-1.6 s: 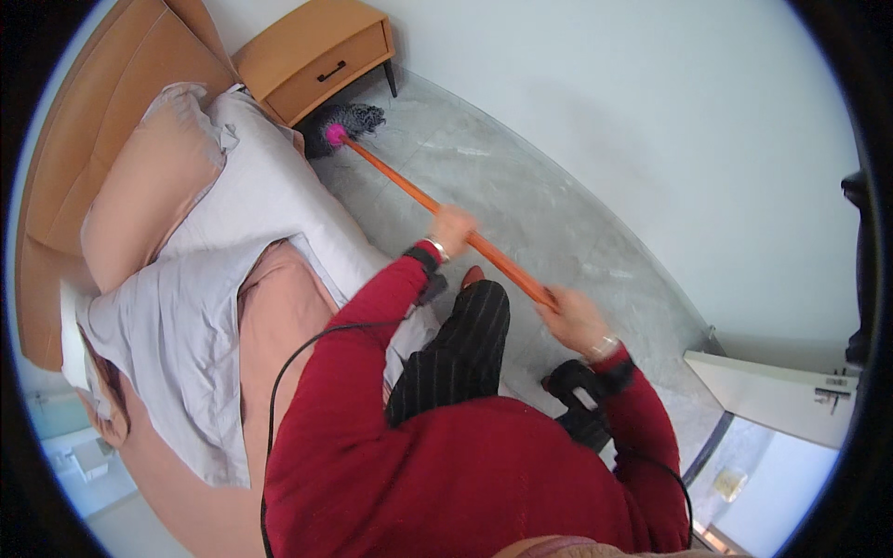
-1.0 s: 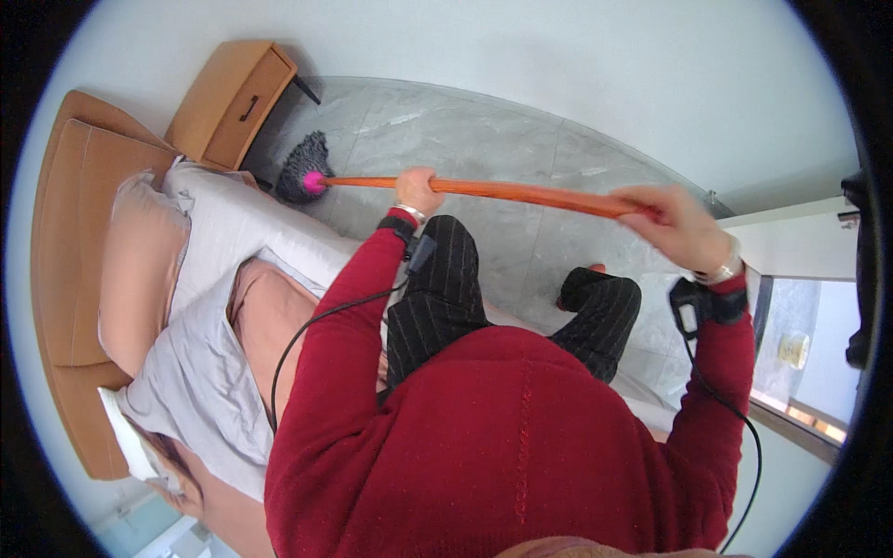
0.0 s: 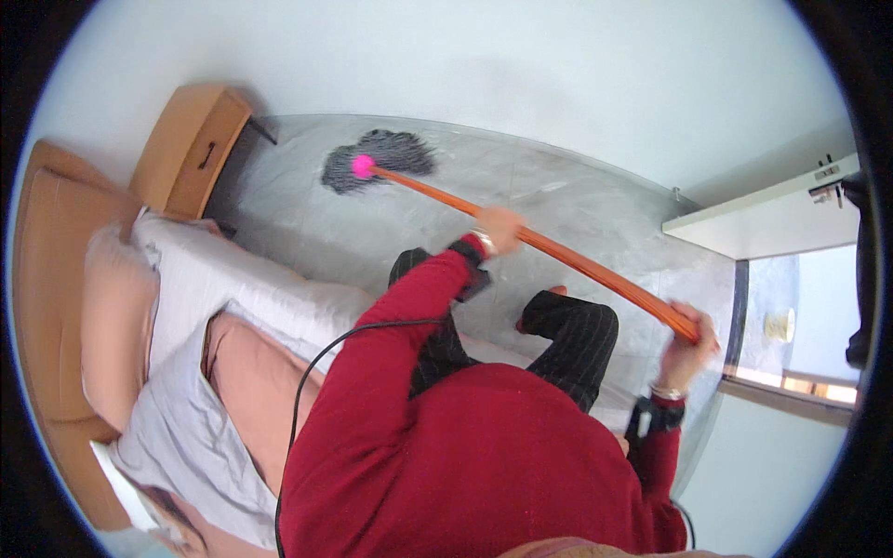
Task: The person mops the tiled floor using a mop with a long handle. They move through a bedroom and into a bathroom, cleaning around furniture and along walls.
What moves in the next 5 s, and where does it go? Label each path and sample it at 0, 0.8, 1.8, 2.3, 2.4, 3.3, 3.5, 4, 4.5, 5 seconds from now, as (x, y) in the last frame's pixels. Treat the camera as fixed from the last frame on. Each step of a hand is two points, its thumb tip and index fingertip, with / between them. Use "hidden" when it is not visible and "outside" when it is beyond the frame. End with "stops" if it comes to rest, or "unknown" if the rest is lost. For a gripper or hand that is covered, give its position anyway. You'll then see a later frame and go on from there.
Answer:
string mop with long wood-grain handle: (472, 209) (567, 222) (668, 340) (522, 230) (494, 229) (716, 287) (707, 306) (699, 339) (689, 344) (691, 304)
left hand: (514, 239)/(510, 231) (538, 211)/(542, 206) (647, 332)/(647, 324) (509, 229)/(500, 224) (476, 228)/(466, 222) (688, 289)/(682, 282) (688, 303)/(683, 298) (662, 328)/(661, 321) (679, 334)/(672, 326) (675, 298)/(675, 290)
right hand: (704, 320)/(686, 313) (689, 307)/(686, 311) (763, 462)/(751, 459) (632, 226)/(616, 245) (557, 219)/(551, 233) (783, 286)/(773, 302) (761, 311)/(754, 327) (761, 420)/(755, 436) (708, 399)/(709, 407) (707, 350)/(704, 364)

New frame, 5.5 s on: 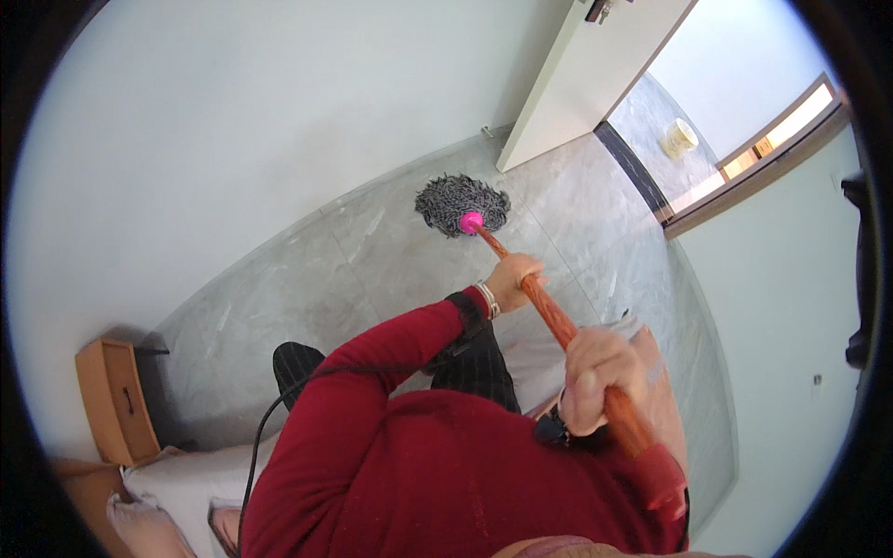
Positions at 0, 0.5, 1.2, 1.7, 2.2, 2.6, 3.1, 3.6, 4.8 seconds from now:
string mop with long wood-grain handle: (536, 290) (557, 296) (587, 287) (630, 391) (607, 361) (598, 298) (440, 272) (370, 331) (288, 324)
left hand: (546, 281)/(533, 278) (553, 286)/(542, 280) (585, 287)/(586, 277) (613, 389)/(614, 380) (595, 353)/(590, 344) (596, 291)/(583, 286) (460, 270)/(450, 266) (400, 303)/(391, 300) (324, 299)/(320, 294)
right hand: (596, 350)/(598, 367) (611, 368)/(616, 389) (597, 321)/(599, 333) (689, 467)/(683, 477) (638, 414)/(637, 423) (712, 315)/(702, 334) (617, 183)/(609, 222) (445, 324)/(492, 356) (279, 298)/(309, 308)

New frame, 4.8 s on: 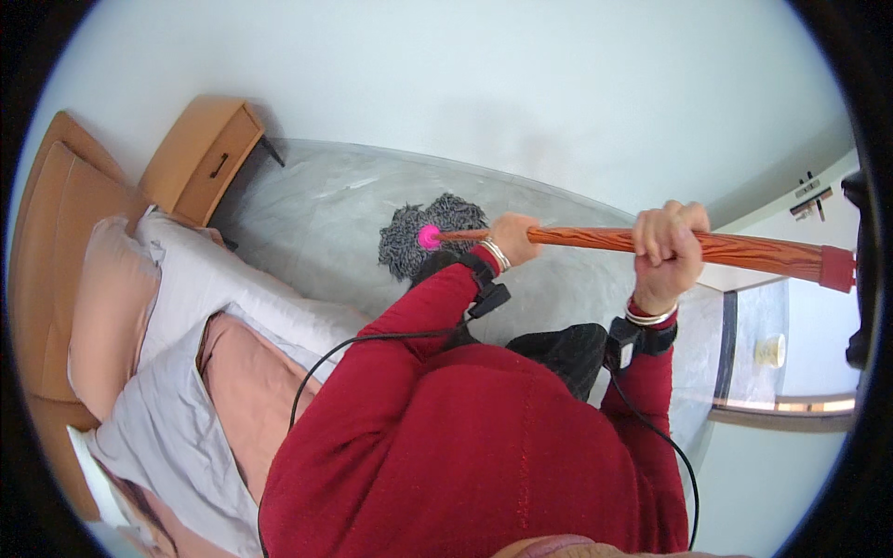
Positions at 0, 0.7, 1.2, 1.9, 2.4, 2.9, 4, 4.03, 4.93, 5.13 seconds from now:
string mop with long wood-grain handle: (544, 234) (533, 257) (537, 234) (514, 251) (525, 284) (446, 248) (623, 291) (625, 294) (630, 315) (605, 312)
left hand: (541, 241)/(538, 236) (536, 257)/(519, 264) (536, 249)/(520, 254) (511, 256)/(499, 260) (530, 288)/(515, 291) (437, 249)/(431, 248) (596, 283)/(594, 281) (600, 288)/(598, 285) (638, 348)/(646, 320) (629, 362)/(639, 324)
right hand: (684, 224)/(681, 245) (731, 275)/(718, 294) (714, 237)/(712, 257) (696, 268)/(697, 279) (728, 286)/(726, 299) (582, 240)/(585, 259) (752, 335)/(737, 357) (751, 347)/(736, 367) (638, 340)/(650, 332) (617, 339)/(629, 334)

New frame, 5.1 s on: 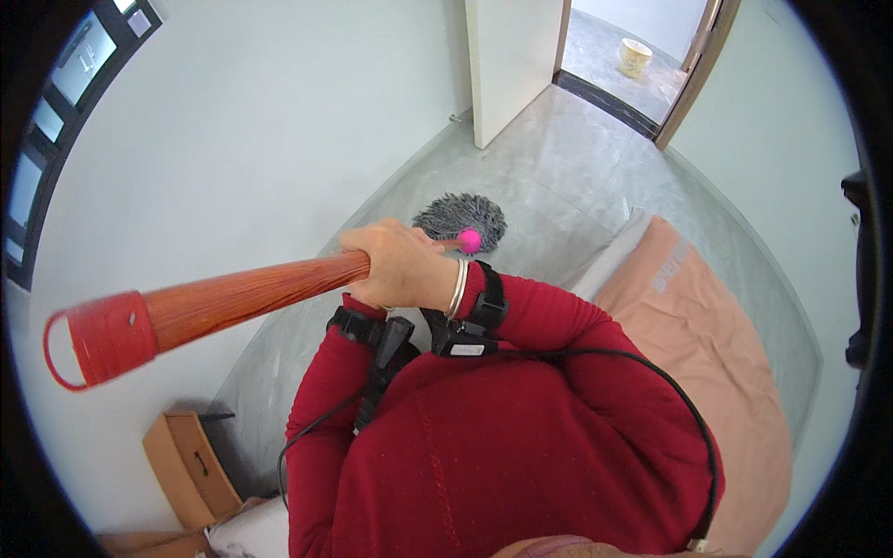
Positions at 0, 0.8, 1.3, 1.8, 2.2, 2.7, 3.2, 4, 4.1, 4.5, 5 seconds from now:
string mop with long wood-grain handle: (349, 268) (381, 265) (420, 235) (419, 232) (453, 188) (339, 233) (420, 199) (472, 189) (451, 189) (453, 197) (492, 180)
left hand: (431, 253)/(418, 222) (292, 252)/(285, 245) (384, 241)/(382, 238) (397, 248)/(391, 255) (440, 188)/(436, 196) (267, 235)/(261, 244) (375, 195)/(369, 200) (437, 182)/(436, 183) (422, 188)/(417, 193) (399, 187)/(390, 208) (462, 203)/(450, 203)
right hand: (356, 274)/(359, 261) (384, 276)/(389, 270) (438, 238)/(441, 231) (423, 241)/(432, 233) (459, 197)/(468, 191) (353, 257)/(361, 247) (435, 219)/(441, 213) (467, 199)/(476, 194) (449, 204)/(458, 200) (449, 220)/(449, 210) (480, 201)/(492, 198)

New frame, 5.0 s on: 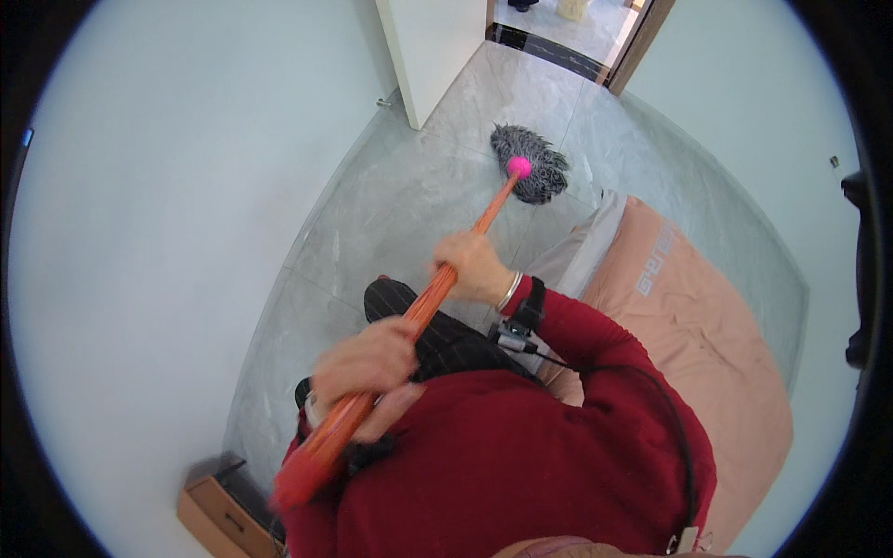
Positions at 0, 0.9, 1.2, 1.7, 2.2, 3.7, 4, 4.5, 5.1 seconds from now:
string mop with long wood-grain handle: (442, 282) (526, 237) (445, 276) (320, 440) (390, 269) (318, 401) (284, 402) (366, 346) (338, 390)
left hand: (411, 391)/(396, 391) (503, 280)/(503, 278) (395, 339)/(396, 338) (251, 552)/(258, 546) (383, 324)/(379, 327) (303, 458)/(308, 465) (237, 449)/(259, 464) (360, 399)/(357, 403) (306, 477)/(307, 478)
right hand: (432, 278)/(446, 273) (529, 229)/(533, 222) (456, 267)/(463, 258) (329, 413)/(331, 400) (394, 258)/(394, 249) (326, 380)/(328, 369) (298, 392)/(295, 378) (370, 337)/(369, 325) (345, 366)/(351, 357)

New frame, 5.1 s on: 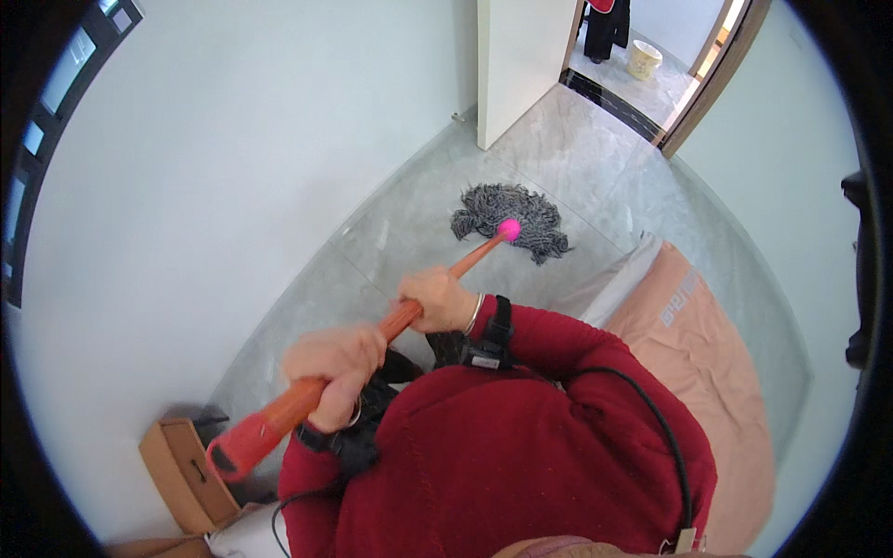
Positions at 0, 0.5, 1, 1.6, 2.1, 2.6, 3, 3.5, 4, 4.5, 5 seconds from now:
string mop with long wood-grain handle: (403, 315) (492, 281) (437, 337) (367, 341) (417, 163) (508, 257) (489, 290) (407, 301) (432, 310) (366, 298) (319, 315)
left hand: (364, 375)/(352, 389) (481, 339)/(483, 335) (400, 425)/(386, 431) (301, 411)/(306, 435) (435, 150)/(421, 200) (532, 234)/(525, 229) (512, 267)/(503, 267) (441, 282)/(436, 274) (458, 291)/(455, 281) (400, 275)/(394, 272) (343, 299)/(341, 296)
right hand: (400, 311)/(410, 303) (484, 276)/(490, 263) (429, 325)/(436, 316) (377, 324)/(379, 314) (416, 217)/(414, 206) (520, 313)/(540, 277) (577, 498)/(622, 461) (552, 428)/(584, 409) (785, 368)/(767, 346) (582, 205)/(593, 222) (389, 193)/(417, 218)

